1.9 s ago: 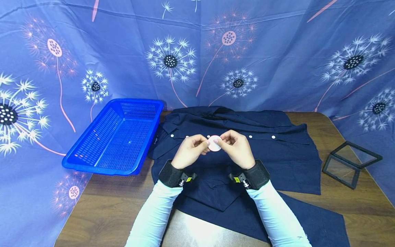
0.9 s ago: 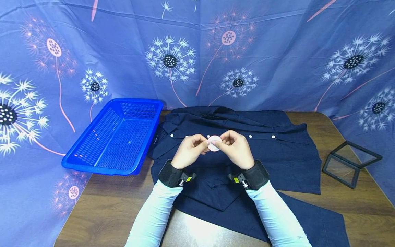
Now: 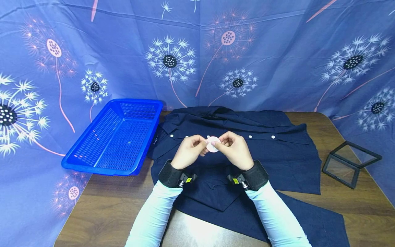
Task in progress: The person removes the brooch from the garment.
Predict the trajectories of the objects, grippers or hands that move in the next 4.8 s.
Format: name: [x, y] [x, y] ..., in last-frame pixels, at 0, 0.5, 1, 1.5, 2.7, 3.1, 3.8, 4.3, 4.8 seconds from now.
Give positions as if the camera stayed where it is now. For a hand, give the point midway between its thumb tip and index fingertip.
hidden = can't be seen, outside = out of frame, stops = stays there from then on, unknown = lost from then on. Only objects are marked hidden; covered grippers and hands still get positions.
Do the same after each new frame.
round red brooch with a pale pink back: [213, 144] [213, 145] [212, 144] [213, 144] [212, 145] [211, 144] [207, 141] [206, 138] [209, 139]
left hand: [211, 145] [211, 145] [211, 145] [210, 146] [210, 146] [210, 145] [205, 142] stops
right hand: [220, 144] [219, 144] [219, 144] [219, 144] [218, 144] [219, 143] [222, 137] [226, 134] [223, 139]

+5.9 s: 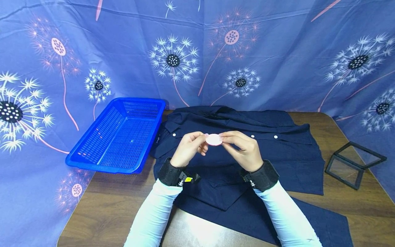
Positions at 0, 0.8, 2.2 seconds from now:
round red brooch with a pale pink back: [214, 139] [218, 138] [265, 131]
left hand: [211, 140] [213, 139] [200, 145]
right hand: [225, 143] [229, 140] [277, 133]

